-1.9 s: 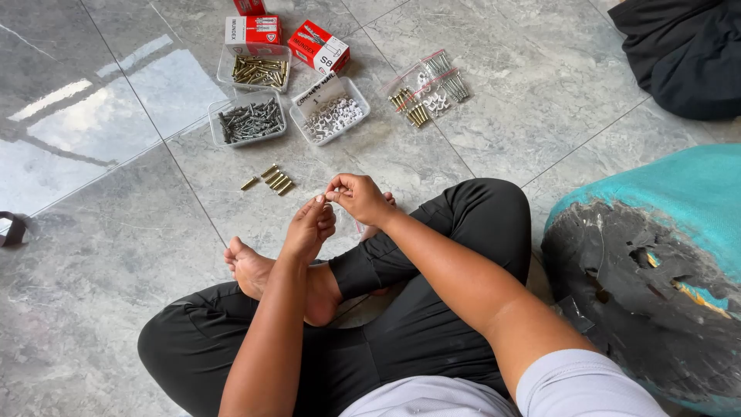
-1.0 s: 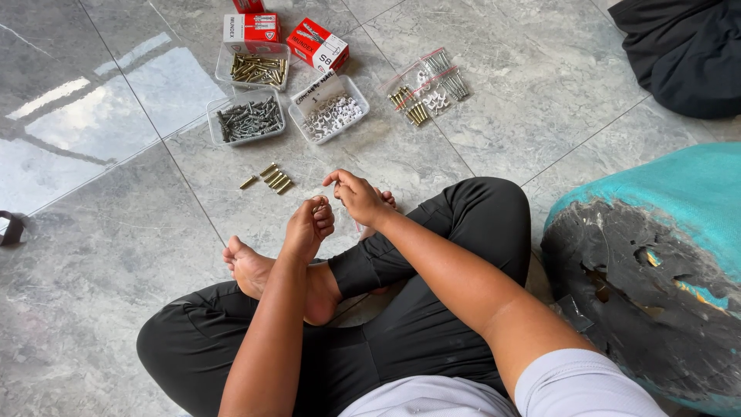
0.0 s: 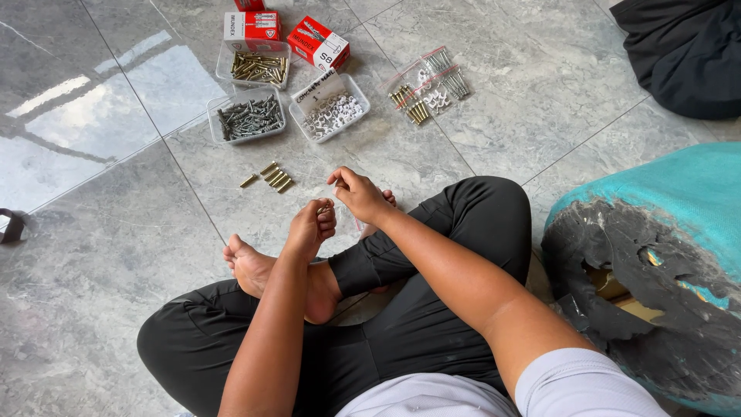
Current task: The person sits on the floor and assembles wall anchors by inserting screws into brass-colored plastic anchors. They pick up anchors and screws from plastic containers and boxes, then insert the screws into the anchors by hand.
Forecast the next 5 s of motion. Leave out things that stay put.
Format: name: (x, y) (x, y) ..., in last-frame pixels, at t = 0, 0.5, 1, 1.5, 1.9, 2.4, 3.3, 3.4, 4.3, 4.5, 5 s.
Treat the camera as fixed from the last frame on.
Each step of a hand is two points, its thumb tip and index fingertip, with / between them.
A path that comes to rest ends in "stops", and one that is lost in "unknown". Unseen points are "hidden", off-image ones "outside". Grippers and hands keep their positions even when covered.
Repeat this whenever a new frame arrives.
right hand: (338, 191)/(329, 183) (329, 197)/(325, 187) (327, 207)/(325, 196) stops

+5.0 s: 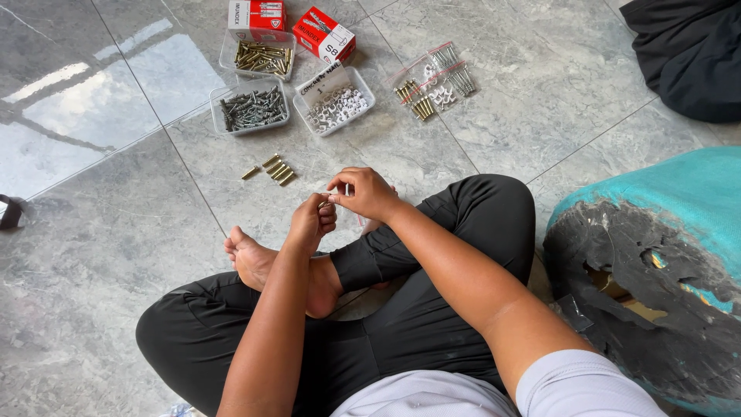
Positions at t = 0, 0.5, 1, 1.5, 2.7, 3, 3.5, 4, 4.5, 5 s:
right hand: (331, 197)/(329, 191) (331, 199)/(329, 191) (331, 200)/(327, 191) (332, 200)/(330, 192) (333, 184)/(337, 186) (333, 181)/(339, 188) (337, 186)/(350, 202) stops

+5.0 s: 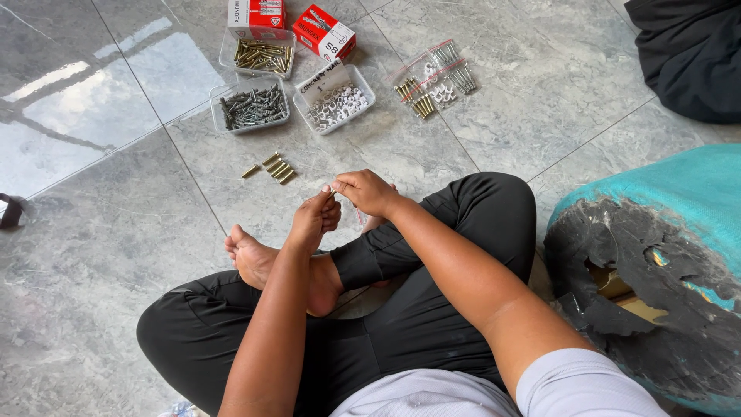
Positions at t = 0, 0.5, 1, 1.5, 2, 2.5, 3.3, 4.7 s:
brass-colored bolt: (332, 192) (333, 194) (332, 194) (331, 195) (328, 187) (229, 187) (259, 179) (259, 177)
left hand: (326, 184)/(321, 209) (329, 184)/(324, 208) (327, 184)/(326, 207) (329, 184)/(332, 205) (331, 191)/(330, 187) (236, 190)/(233, 183) (258, 184)/(259, 181) (230, 176)/(225, 171)
right hand: (336, 182)/(348, 198) (335, 182)/(348, 198) (334, 182)/(346, 197) (330, 182)/(345, 198) (337, 172)/(348, 187) (344, 162)/(345, 176) (335, 172)/(337, 181) (338, 173)/(343, 182)

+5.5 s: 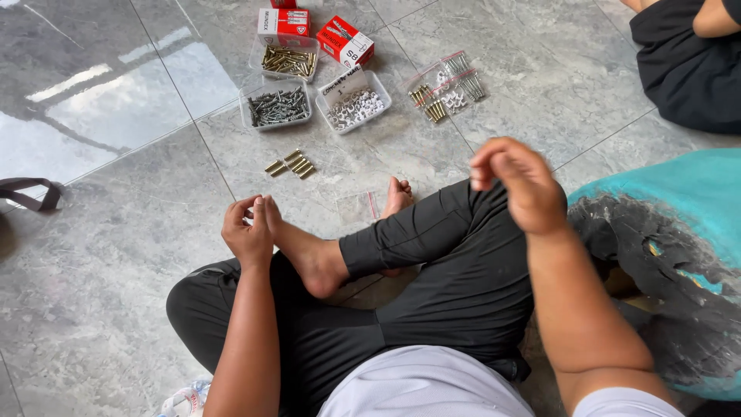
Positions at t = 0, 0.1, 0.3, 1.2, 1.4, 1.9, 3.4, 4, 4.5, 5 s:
left hand: (258, 201)/(258, 199) (258, 202)/(260, 200) (256, 211)/(256, 210) (359, 182)/(359, 178) (358, 187)/(356, 183) (352, 207)/(350, 212) stops
right hand: (497, 155)/(475, 164) (549, 157)/(518, 165) (625, 141)/(582, 155) (480, 129)/(460, 144) (438, 115)/(430, 130) (317, 58)/(317, 56) (290, 76)/(288, 74) (284, 70)/(283, 75) (288, 25)/(293, 34) (298, 68)/(297, 69)

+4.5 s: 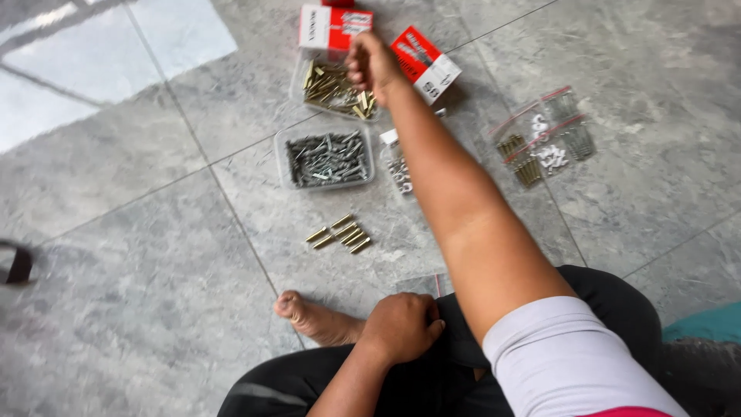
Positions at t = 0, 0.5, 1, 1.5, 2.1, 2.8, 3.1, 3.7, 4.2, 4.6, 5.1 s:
right hand: (352, 40)/(357, 54) (352, 92)/(350, 91) (360, 84)/(355, 91) (343, 84)/(351, 88) (338, 68)/(333, 81) (349, 84)/(345, 92) (344, 91)/(345, 99) (342, 92)/(342, 94) (354, 80)/(348, 93) (351, 88)/(346, 83) (364, 90)/(354, 95)

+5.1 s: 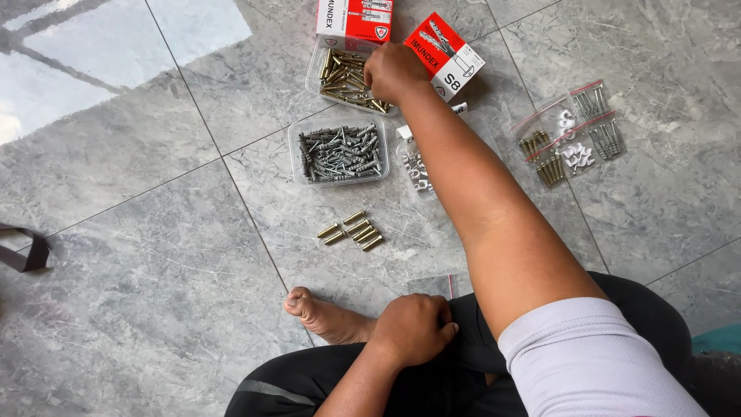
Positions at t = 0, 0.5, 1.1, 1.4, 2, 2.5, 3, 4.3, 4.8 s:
left hand: (453, 327)/(443, 325) (453, 325)/(443, 322) (450, 329)/(441, 326) (449, 329)/(441, 327) (448, 329)/(439, 329) (449, 329)/(439, 329) (440, 313)/(434, 310) (406, 316)/(409, 310) (411, 315)/(409, 315)
right hand: (380, 81)/(369, 87) (378, 68)/(373, 79) (378, 74)/(362, 85) (365, 78)/(349, 79) (377, 75)/(370, 84) (375, 75)/(367, 79) (360, 100)/(371, 101) (438, 309)/(407, 309) (407, 299)/(392, 292)

